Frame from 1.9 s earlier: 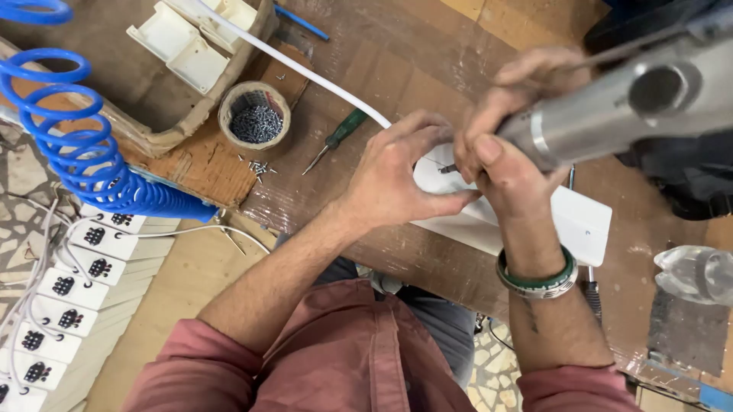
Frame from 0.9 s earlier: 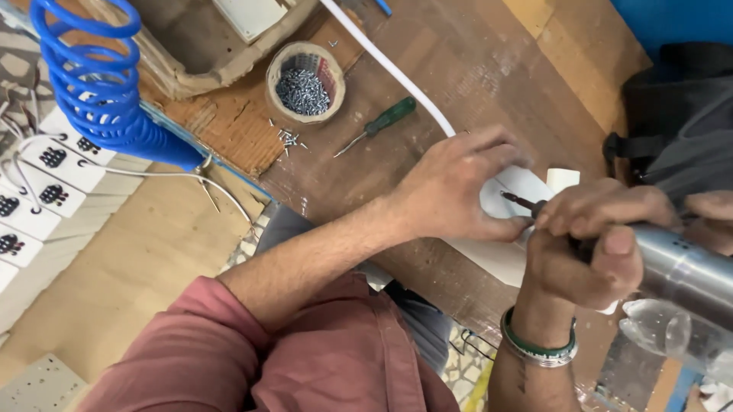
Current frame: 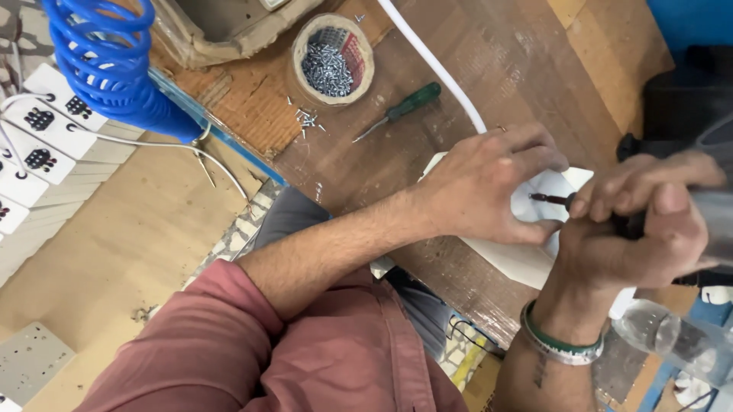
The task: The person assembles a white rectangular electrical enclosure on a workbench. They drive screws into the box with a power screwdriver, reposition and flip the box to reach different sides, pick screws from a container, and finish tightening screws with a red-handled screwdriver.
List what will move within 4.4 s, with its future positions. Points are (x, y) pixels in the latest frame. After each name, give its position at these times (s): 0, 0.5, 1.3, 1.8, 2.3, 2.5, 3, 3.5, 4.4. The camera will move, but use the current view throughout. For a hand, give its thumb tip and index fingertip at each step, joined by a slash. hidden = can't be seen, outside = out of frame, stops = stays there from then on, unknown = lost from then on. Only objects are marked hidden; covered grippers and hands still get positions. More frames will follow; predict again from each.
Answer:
white enclosure with cable: (529, 243) (532, 239) (548, 264) (583, 281) (579, 323) (537, 319) (495, 301) (517, 262) (569, 287)
silver pneumatic screwdriver: (693, 229) (702, 212) (728, 165) outside (608, 338) (616, 349) stops
left hand: (546, 222)/(559, 165) (546, 222)/(558, 166) (539, 219)/(560, 178) (546, 200)/(582, 178) (522, 245)/(547, 219) (448, 266)/(446, 207) (424, 306)/(455, 206) (456, 268)/(470, 182) (532, 293)/(590, 240)
right hand: (676, 192)/(643, 213) (660, 182)/(660, 183) (621, 154)/(688, 118) outside (587, 353)/(625, 363) (590, 343)/(539, 343) (466, 344)/(497, 314) (484, 307)/(528, 279) (533, 312)/(613, 270)

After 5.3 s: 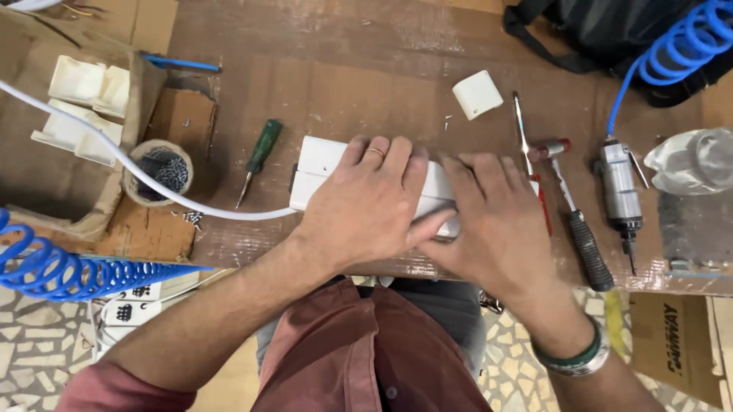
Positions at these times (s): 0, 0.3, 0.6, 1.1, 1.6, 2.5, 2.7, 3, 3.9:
white enclosure with cable: (418, 187) (420, 189) (418, 181) (417, 189) (405, 194) (368, 168) stops
small silver screw: (448, 117) (448, 117) (448, 117) (448, 117) (448, 117) (459, 144) (463, 152) (469, 166) (466, 163)
left hand: (451, 213)/(415, 151) (439, 179)/(420, 146) (437, 171)/(421, 139) (421, 178)/(412, 146) (471, 249)/(440, 159) (446, 207)/(400, 128) stops
right hand: (422, 223)/(449, 156) (426, 189)/(442, 166) (406, 200)/(439, 142) (556, 229)/(517, 163) (548, 219)/(508, 171) (455, 119)/(451, 112) (508, 118)/(505, 105) (479, 169)/(470, 161) (478, 171)/(471, 150)

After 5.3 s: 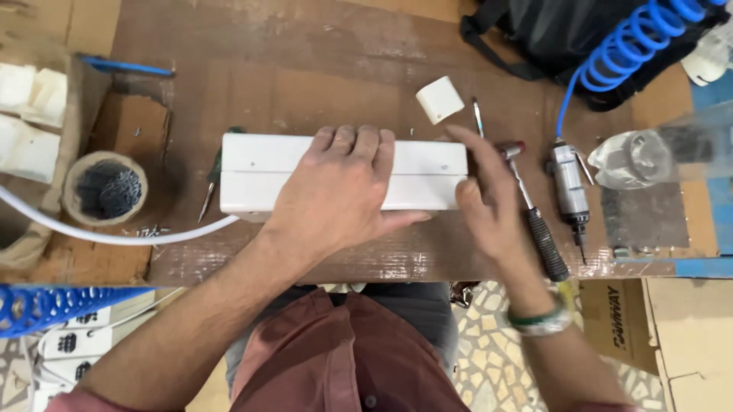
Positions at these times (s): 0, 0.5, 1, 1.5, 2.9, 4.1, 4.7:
white enclosure with cable: (344, 175) (333, 177) stops
silver pneumatic screwdriver: (569, 187) (569, 187) (573, 181) (619, 128) (542, 89) (546, 90) (554, 84)
small silver screw: (444, 167) (444, 167) (444, 167) (444, 167) (423, 163) (427, 167) (430, 167)
right hand: (459, 181)/(451, 130) (480, 157)/(441, 137) (553, 196)/(599, 182) (685, 110)/(549, 62) (616, 69)/(502, 10) (470, 82)/(501, 34) (517, 69)/(524, 29)

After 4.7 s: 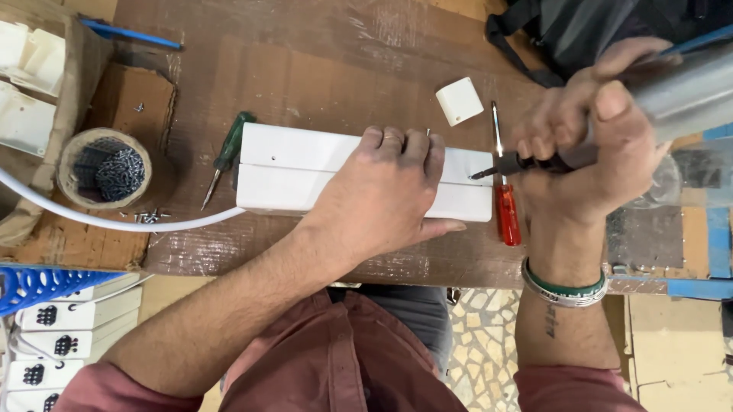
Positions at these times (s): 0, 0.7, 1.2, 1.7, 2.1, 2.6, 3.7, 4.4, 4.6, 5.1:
white enclosure with cable: (364, 174) (365, 173) (368, 171) (372, 174) (372, 174) (372, 174) (372, 174) (391, 177) stops
silver pneumatic screwdriver: (647, 114) (629, 131) (631, 118) (650, 190) (620, 191) (700, 183) (467, 168) (326, 17) (327, 11) (343, 11)
small silver screw: (428, 130) (428, 130) (428, 130) (428, 130) hidden hidden (329, 198) (304, 144) stops
left hand: (455, 221)/(421, 137) (455, 219)/(413, 147) (459, 218)/(422, 137) (397, 88)/(413, 97) (419, 123)/(419, 129) (417, 116)/(427, 117) (286, 226)/(298, 207) (281, 161)/(239, 84) (279, 161)/(239, 87) (280, 163)/(241, 90)
right hand: (607, 93)/(621, 51) (548, 115)/(582, 55) (546, 112)/(550, 95) (687, 170)/(654, 133) (603, 191)/(595, 159) outside/(713, 187) (571, 178)/(493, 37) outside (267, 1)/outside (250, 25)/outside

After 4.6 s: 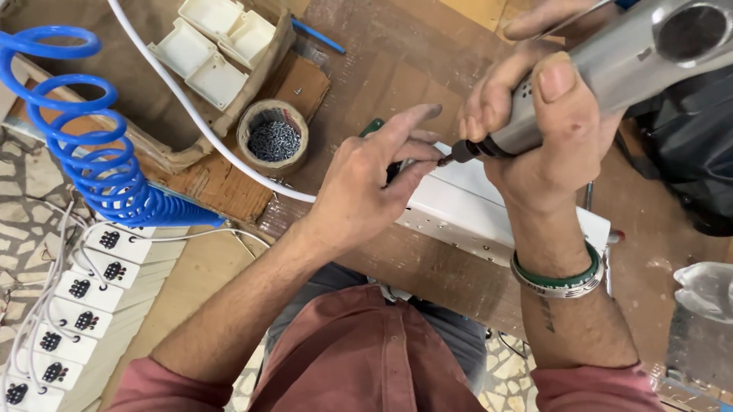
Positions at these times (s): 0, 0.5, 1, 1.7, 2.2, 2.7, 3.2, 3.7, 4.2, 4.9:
white enclosure with cable: (493, 212) (494, 213) (494, 211) (493, 211) (493, 210) (494, 206) (494, 208) (495, 207) (499, 215) (494, 247)
silver pneumatic screwdriver: (590, 82) (597, 85) (604, 82) (601, 88) (594, 90) (606, 99) (601, 98) (591, 100) (596, 88) (681, 302)
small silver screw: (438, 164) (438, 166) (438, 162) (437, 163) (437, 162) (437, 161) (437, 162) hidden hidden (390, 211)
left hand: (427, 171)/(432, 106) (427, 173)/(432, 108) (425, 170)/(426, 110) (425, 168)/(423, 110) (423, 169)/(423, 112) (422, 167)/(423, 110) (423, 167)/(423, 111) (425, 167)/(426, 110) (431, 166)/(434, 107) (409, 286)/(414, 164)
right hand: (552, 65)/(520, 33) (514, 73)/(522, 36) (522, 78)/(535, 44) (524, 88)/(535, 45) (511, 93)/(524, 37) (526, 97)/(539, 75) (520, 96)/(535, 81) (500, 104)/(525, 84) (507, 91)/(514, 51) (658, 322)/(702, 301)

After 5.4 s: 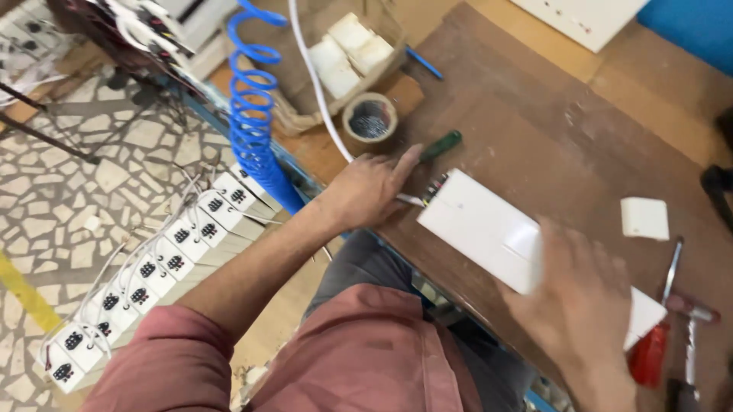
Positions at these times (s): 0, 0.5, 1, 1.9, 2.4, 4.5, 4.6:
white enclosure with cable: (533, 257) (630, 199) (245, 241) (192, 340) (194, 340) hidden hidden
white perforated enclosure: (578, 16) (578, 16) hidden hidden hidden outside outside
right hand: (498, 277)/(547, 218) (654, 286)/(679, 273) (313, 317)/(306, 218) (292, 280)/(283, 254) (314, 278)/(308, 253) unknown

